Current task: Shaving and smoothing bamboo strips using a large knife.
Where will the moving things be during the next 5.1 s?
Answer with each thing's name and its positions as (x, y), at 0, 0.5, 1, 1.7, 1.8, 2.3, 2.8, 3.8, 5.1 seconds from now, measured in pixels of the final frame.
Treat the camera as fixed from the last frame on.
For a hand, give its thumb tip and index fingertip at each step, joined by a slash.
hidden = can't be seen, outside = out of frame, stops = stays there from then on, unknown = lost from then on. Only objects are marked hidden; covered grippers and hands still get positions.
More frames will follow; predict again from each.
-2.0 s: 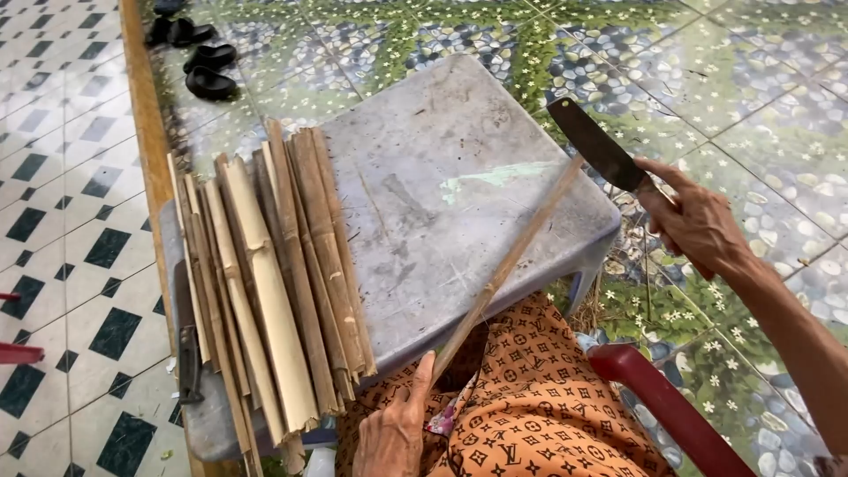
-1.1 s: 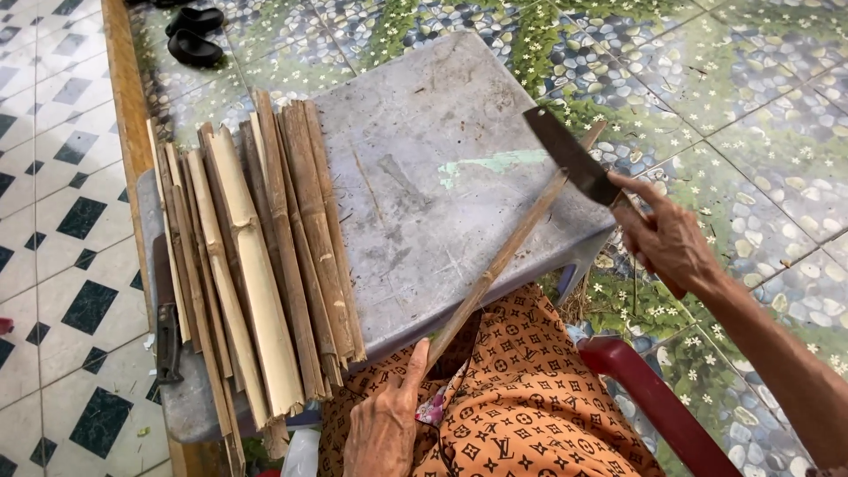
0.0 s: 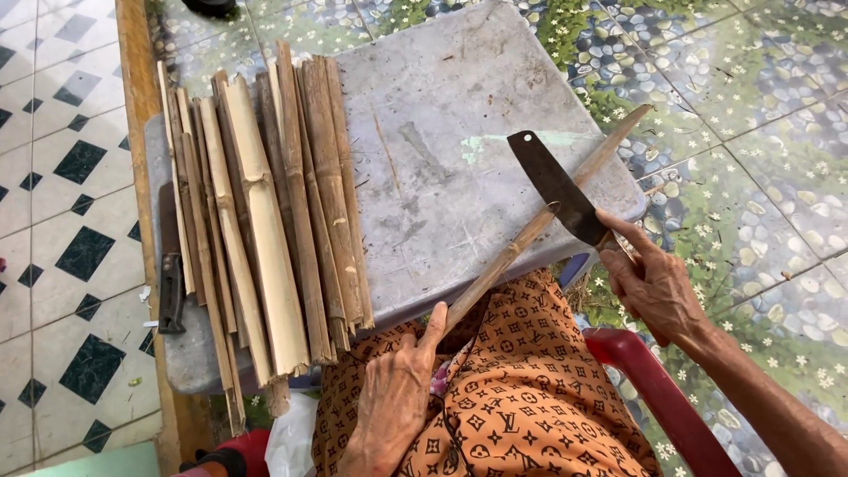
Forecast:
large dark-bladed knife: (579, 217) (569, 201) (609, 175) (648, 153) (649, 154) (616, 179) (607, 184) (564, 246) (538, 259)
long brown bamboo strip: (522, 241) (522, 240) (526, 240) (524, 244) (526, 244) (525, 243) (524, 241) (446, 187) (471, 203)
left hand: (412, 352)/(435, 303) (422, 351)/(440, 303) (419, 354)/(441, 304) (445, 348)/(446, 304) (444, 349)/(445, 306) (446, 352)/(445, 304) (445, 351)/(431, 300) (384, 331)/(360, 301) (415, 334)/(393, 304)
right hand: (613, 256)/(606, 217) (606, 243)/(599, 202) (641, 219)/(639, 175) (666, 187)/(673, 150) (667, 189)/(675, 151) (646, 217)/(642, 184) (637, 218)/(635, 182) (622, 280)/(599, 243) (589, 294)/(569, 256)

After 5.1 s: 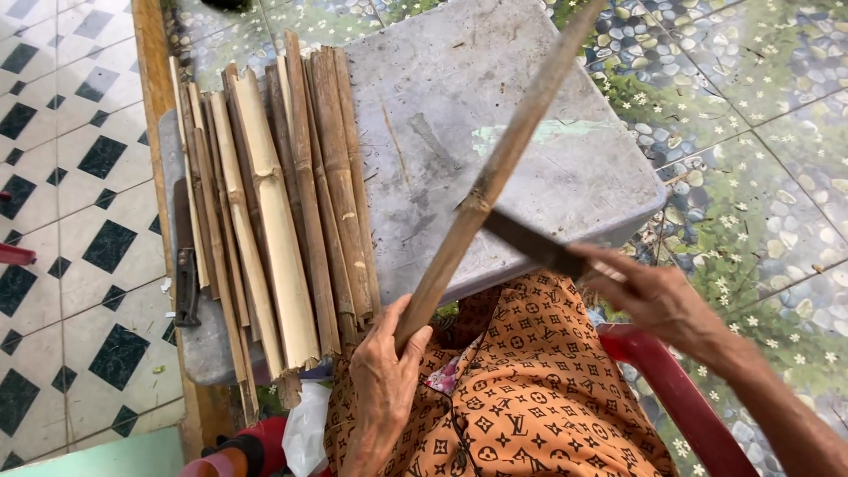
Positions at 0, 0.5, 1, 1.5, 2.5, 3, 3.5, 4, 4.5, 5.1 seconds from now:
large dark-bladed knife: (550, 253) (739, 160) (693, 133) (633, 167) (593, 195) (627, 177) (584, 200) (613, 179) (684, 122) (627, 151)
long brown bamboo strip: (481, 196) (532, 222) (539, 229) (534, 233) (538, 226) (539, 229) (542, 227) (541, 227) (541, 227) (536, 233)
left hand: (424, 328)/(402, 298) (444, 340)/(432, 303) (439, 340)/(432, 299) (443, 337)/(435, 298) (446, 331)/(439, 292) (429, 327)/(438, 293) (435, 325)/(439, 292) (434, 326)/(441, 294) (430, 328)/(440, 294) (450, 338)/(440, 298)
right hand: (603, 289)/(582, 250) (750, 198)/(769, 156) (712, 169)/(724, 127) (663, 211)/(662, 174) (637, 235)/(628, 198) (667, 224)/(663, 185) (627, 243)/(620, 206) (648, 221)/(647, 179) (708, 161)/(713, 120) (662, 192)/(657, 156)

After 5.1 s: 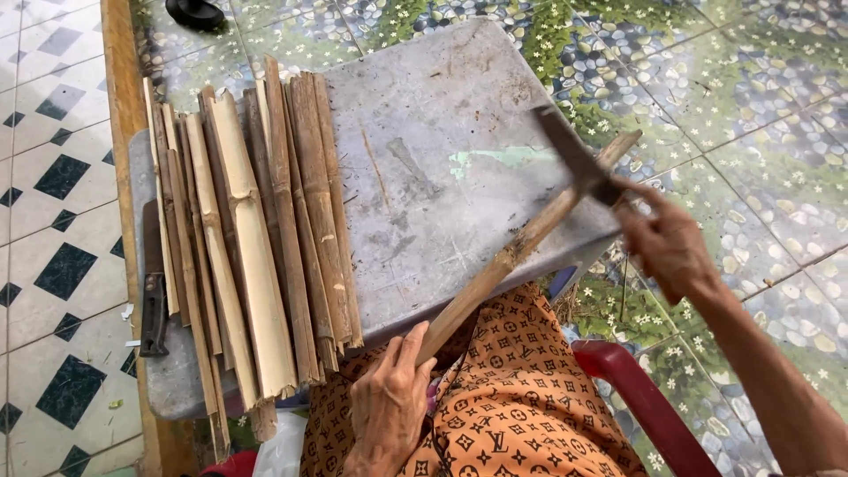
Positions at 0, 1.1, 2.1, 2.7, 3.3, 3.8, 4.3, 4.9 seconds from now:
large dark-bladed knife: (594, 178) (572, 205) (596, 162) (609, 157) (644, 127) (606, 157) (608, 156) (614, 150)
right hand: (626, 216)/(621, 182) (614, 249)/(603, 223) (632, 206)/(623, 184) (640, 197)/(633, 177) (662, 160)/(662, 148) (637, 203)/(632, 179) (643, 198)/(635, 176) (642, 192)/(637, 170)

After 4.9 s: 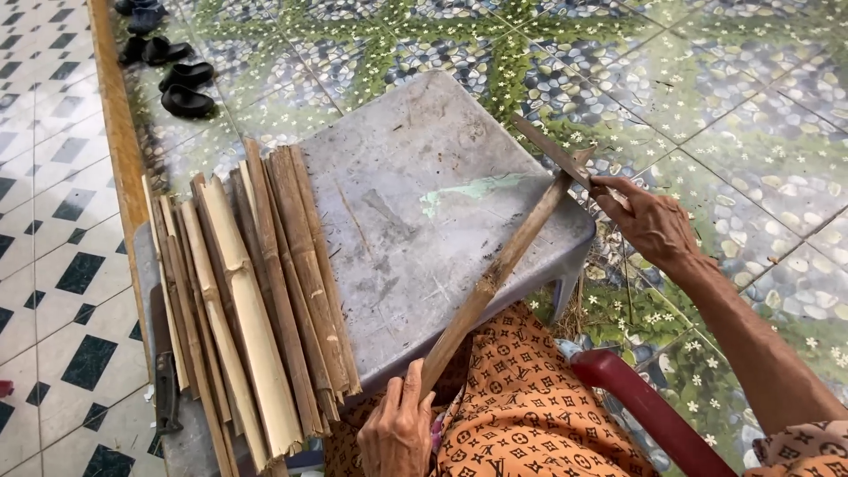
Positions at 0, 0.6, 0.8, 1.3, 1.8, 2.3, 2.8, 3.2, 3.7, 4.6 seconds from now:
large dark-bladed knife: (571, 167) (579, 172) (571, 163) (549, 206) (569, 163) (536, 195) (562, 147) (524, 225) (548, 172) (556, 198)
right hand: (604, 200)/(597, 181) (615, 208)/(607, 188) (602, 195)/(596, 178) (602, 237)/(587, 214) (604, 189)/(595, 173) (583, 221)/(568, 201) (602, 176)/(594, 162) (576, 254)/(558, 234) (589, 199)/(581, 185) (606, 232)/(591, 212)

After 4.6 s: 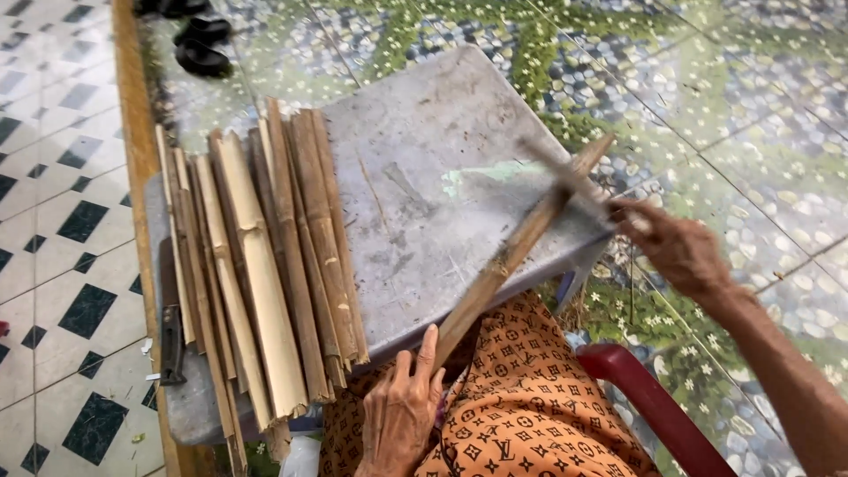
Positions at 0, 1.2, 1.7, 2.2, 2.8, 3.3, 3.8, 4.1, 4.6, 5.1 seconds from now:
large dark-bladed knife: (582, 188) (624, 174) (643, 155) (648, 154) (619, 179) (633, 169) (649, 158) (639, 163) (632, 164) (623, 188)
long brown bamboo strip: (505, 262) (533, 256) stops
left hand: (438, 371)/(430, 327) (457, 357)/(453, 311) (454, 355)/(450, 308) (450, 354)/(444, 311) (450, 356)/(444, 311) (451, 355)/(445, 312) (453, 355)/(445, 312) (451, 356)/(446, 312) (451, 357)/(447, 312) (447, 347)/(447, 313)
right hand: (628, 227)/(615, 206) (651, 202)/(649, 168) (667, 183)/(666, 151) (671, 184)/(674, 153) (645, 211)/(645, 177) (662, 200)/(661, 166) (673, 188)/(675, 154) (664, 191)/(665, 161) (658, 196)/(657, 164) (650, 219)/(648, 184)

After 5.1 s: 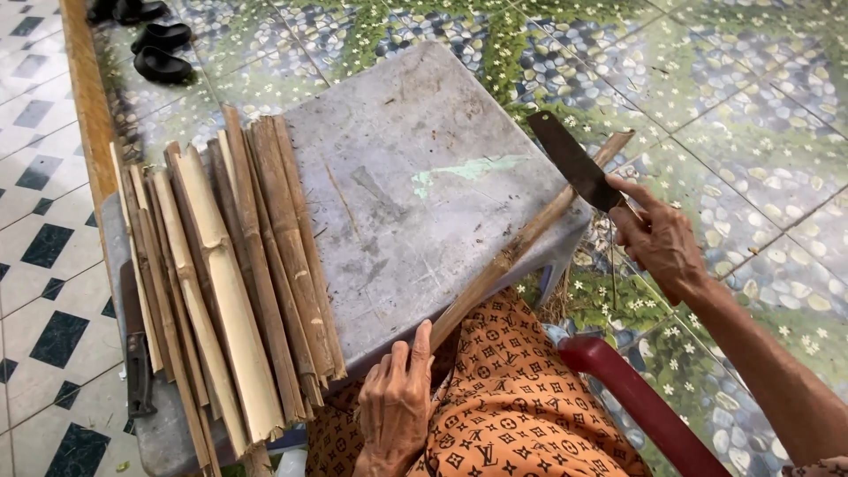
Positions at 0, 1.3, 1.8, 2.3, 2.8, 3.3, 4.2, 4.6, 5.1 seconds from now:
large dark-bladed knife: (591, 183) (663, 179) (680, 173) (622, 189) (622, 177) (618, 189) (616, 180) (611, 176) (597, 172)
long brown bamboo strip: (510, 253) (488, 256) (490, 264) (499, 270) stops
left hand: (426, 356)/(422, 322) (420, 376)/(404, 335) (423, 381)/(414, 333) (413, 385)/(412, 342) (416, 384)/(412, 342) stops
right hand: (618, 212)/(615, 177) (685, 209)/(692, 168) (692, 196)/(694, 188) (637, 199)/(631, 208) (631, 183)/(628, 194) (632, 198)/(629, 213) (625, 192)/(619, 198) (620, 186)/(616, 192) (607, 182)/(605, 189)

